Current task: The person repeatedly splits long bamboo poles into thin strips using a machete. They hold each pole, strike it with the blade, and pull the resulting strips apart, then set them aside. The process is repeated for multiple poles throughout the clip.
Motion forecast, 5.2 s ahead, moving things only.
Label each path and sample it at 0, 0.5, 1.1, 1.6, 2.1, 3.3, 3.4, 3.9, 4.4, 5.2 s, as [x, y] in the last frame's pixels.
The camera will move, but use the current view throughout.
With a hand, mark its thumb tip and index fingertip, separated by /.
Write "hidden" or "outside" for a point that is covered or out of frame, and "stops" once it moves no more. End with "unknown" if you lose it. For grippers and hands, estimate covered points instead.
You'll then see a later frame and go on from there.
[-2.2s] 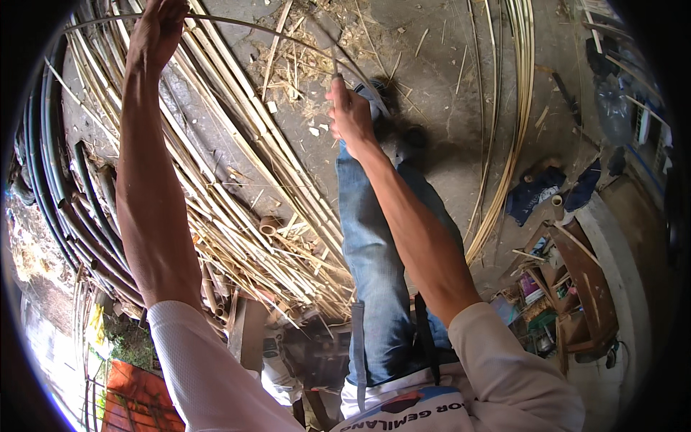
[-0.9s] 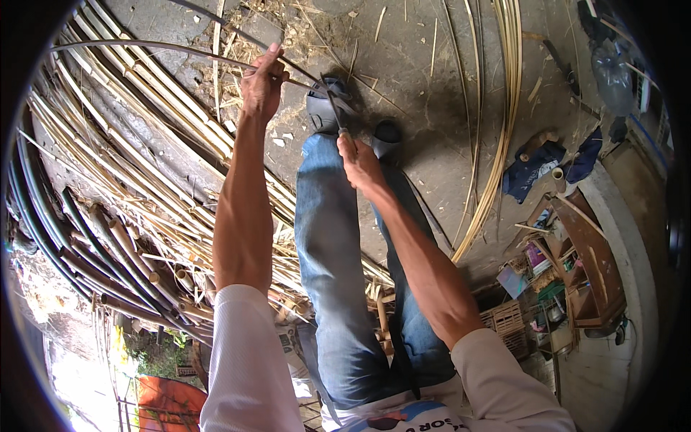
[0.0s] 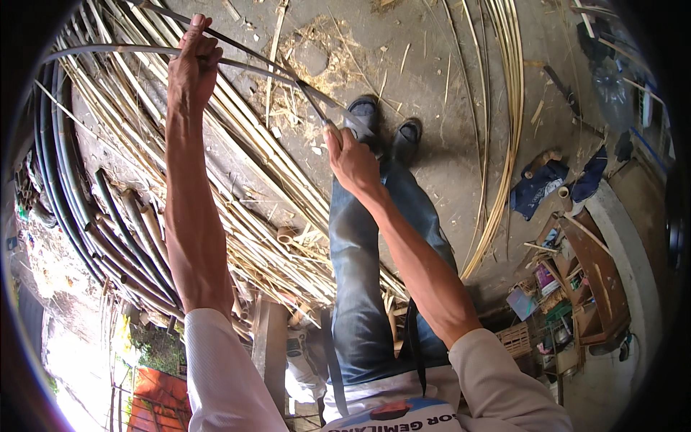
machete with wooden handle: [318, 111] [297, 112] [336, 117] [355, 135] [361, 98] [405, 133] [400, 147] [425, 173] [399, 150] [363, 128]
long narrow dark bamboo strip: [289, 79] [289, 88] [292, 94] [282, 85] [249, 18] [359, 115] [357, 134] [375, 149] [341, 149] [358, 137]
left hand: [197, 21]/[211, 23] [175, 47]/[188, 41] [171, 64]/[178, 56] [191, 39]/[205, 32] unknown
right hand: [331, 139]/[340, 140] [307, 143]/[318, 150] [341, 142]/[346, 152] [360, 152]/[358, 174] [381, 152]/[387, 161] [403, 160]/[402, 170] [403, 161]/[392, 178] [431, 185]/[425, 200] [401, 184]/[421, 159] [371, 185]/[403, 148]

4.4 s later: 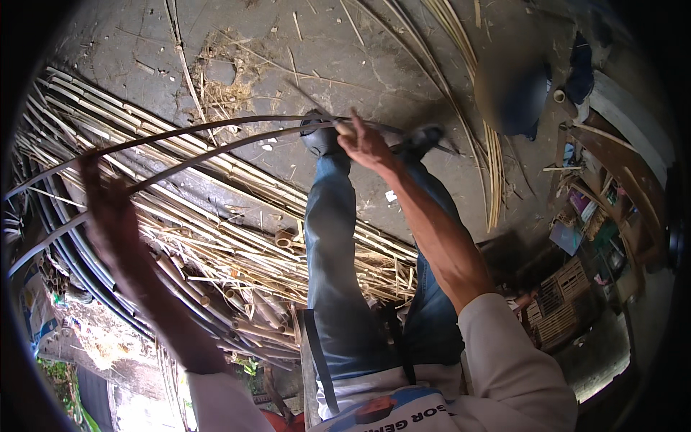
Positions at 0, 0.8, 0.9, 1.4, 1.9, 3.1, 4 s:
machete with wooden handle: [322, 111] [215, 107] [217, 113] [320, 130] [380, 135] [400, 146] [473, 178]
long narrow dark bamboo strip: [221, 135] [211, 118] [219, 125] [246, 160] [259, 161] [263, 161] outside
left hand: [89, 160]/[92, 140] [175, 124]/[189, 111] [178, 125]/[190, 115] [187, 178]/[197, 158] [188, 186]/[196, 164] [131, 166]/[149, 164] unknown
right hand: [338, 143]/[351, 109] [250, 152]/[273, 104] [255, 155]/[282, 107] [340, 149]/[347, 176] [395, 152]/[409, 169] [411, 168]/[416, 169] [485, 208]/[490, 202]

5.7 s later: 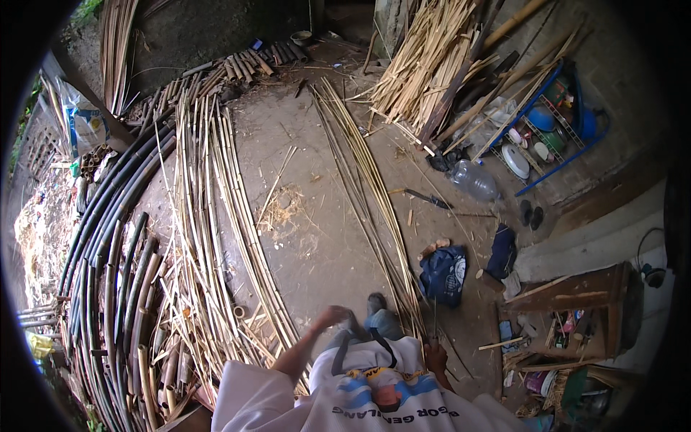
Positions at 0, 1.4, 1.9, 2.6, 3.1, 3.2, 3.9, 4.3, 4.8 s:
machete with wooden handle: [435, 324] [440, 319] [393, 340] [359, 363] [370, 339] [370, 338] [360, 350] [353, 357] [363, 336]
long wide bamboo slat with dark skin: hidden hidden hidden [281, 338] [281, 338] [291, 349] [283, 344] [251, 320] [237, 292]
left hand: [341, 319]/[345, 313] [333, 418]/[332, 419] [316, 402]/[320, 400] [319, 393]/[324, 394] [317, 375]/[310, 379] [320, 376]/[314, 381] [325, 389]/[322, 391] [290, 375]/[291, 378] [270, 362]/[277, 370]
right hand: [425, 345]/[432, 347] [445, 333]/[450, 335] [399, 347]/[405, 352] [369, 375]/[378, 374] [377, 361]/[382, 362] [375, 361]/[382, 362] [371, 366]/[378, 366] [362, 371]/[369, 373] [371, 352]/[378, 353]

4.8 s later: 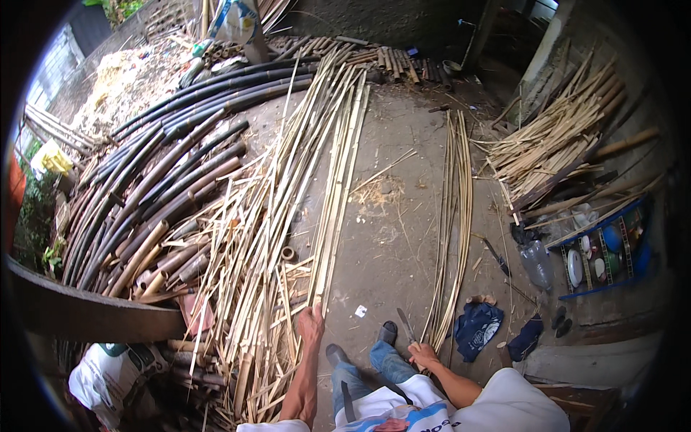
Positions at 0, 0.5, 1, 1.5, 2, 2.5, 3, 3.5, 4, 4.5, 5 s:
machete with wooden handle: [408, 329] [474, 296] [605, 181] [640, 269] [635, 278] [616, 292] [615, 335] [626, 334] [630, 328] [624, 338] [612, 324]
long wide bamboo slat with dark skin: [335, 221] [299, 155] outside [569, 200] [578, 250] [543, 250] [553, 260] [567, 254] [558, 215] [552, 227] [560, 283]
left hand: [319, 304]/[316, 317] [296, 204]/[290, 214] [435, 11]/[437, 14] [518, 203]/[519, 199] [565, 266]/[560, 273] [556, 245]/[553, 252] [558, 252]/[555, 261] [488, 242]/[492, 252] [338, 194]/[342, 200] [380, 252]/[372, 248] [608, 387]/[604, 375]
right hand: [408, 347]/[410, 352] [469, 313]/[467, 320] [590, 201]/[579, 193] [636, 256]/[632, 258] [615, 271]/[612, 275] [592, 288]/[590, 291] [588, 340]/[593, 332] [614, 321]/[608, 322] [624, 312]/[619, 307] [612, 324]/[608, 316] [594, 329]/[589, 320]

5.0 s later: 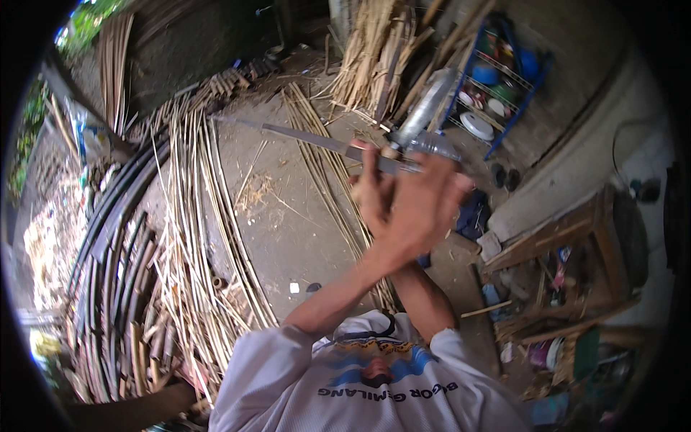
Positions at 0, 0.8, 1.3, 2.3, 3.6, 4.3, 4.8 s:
machete with wooden handle: [416, 121] [476, 159] [461, 159] [459, 153] [454, 148] [435, 109] [340, 112]
long wide bamboo slat with dark skin: [329, 144] [376, 140] [365, 146] [373, 153] [335, 129] [352, 105] [289, 79]
left hand: [470, 182]/[457, 176] [429, 130]/[409, 155] [422, 138]/[405, 160] [431, 140]/[423, 150] [404, 123]/[381, 134] [415, 98]/[391, 109] [399, 39]/[399, 9]
right hand: [373, 145]/[372, 144] [486, 195]/[445, 215] [478, 194]/[437, 238] [468, 176]/[428, 176] [418, 175]/[419, 159] [418, 134]/[422, 140] [313, 80]/[322, 80]

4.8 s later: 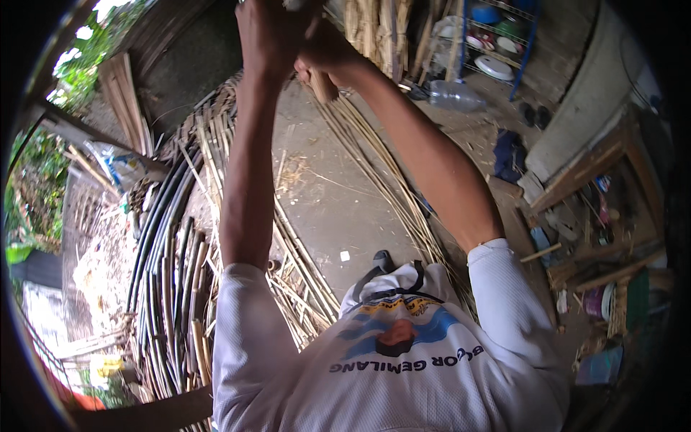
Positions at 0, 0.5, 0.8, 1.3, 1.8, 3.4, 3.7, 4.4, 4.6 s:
machete with wooden handle: [315, 67] [191, 23] [177, 59] [166, 119] [136, 93] [210, 41] [198, 41] [190, 40] [189, 37]
long wide bamboo slat with dark skin: [265, 56] [189, 61] [168, 78] [129, 97] [127, 106] [183, 67] [169, 68] [177, 48] [178, 44]
left hand: outside outside outside [115, 62]/[103, 63] [92, 42]/[91, 46] [66, 103]/[68, 101] [82, 53]/[73, 60] [182, 14]/[175, 13] [181, 4]/[180, 10]
right hand: [284, 50]/[292, 47] [201, 47]/[210, 38] [192, 76]/[205, 60] [184, 130]/[199, 127] [156, 96]/[163, 98] [213, 54]/[222, 58] [206, 53]/[214, 52] [188, 44]/[194, 46] [191, 42]/[197, 44]

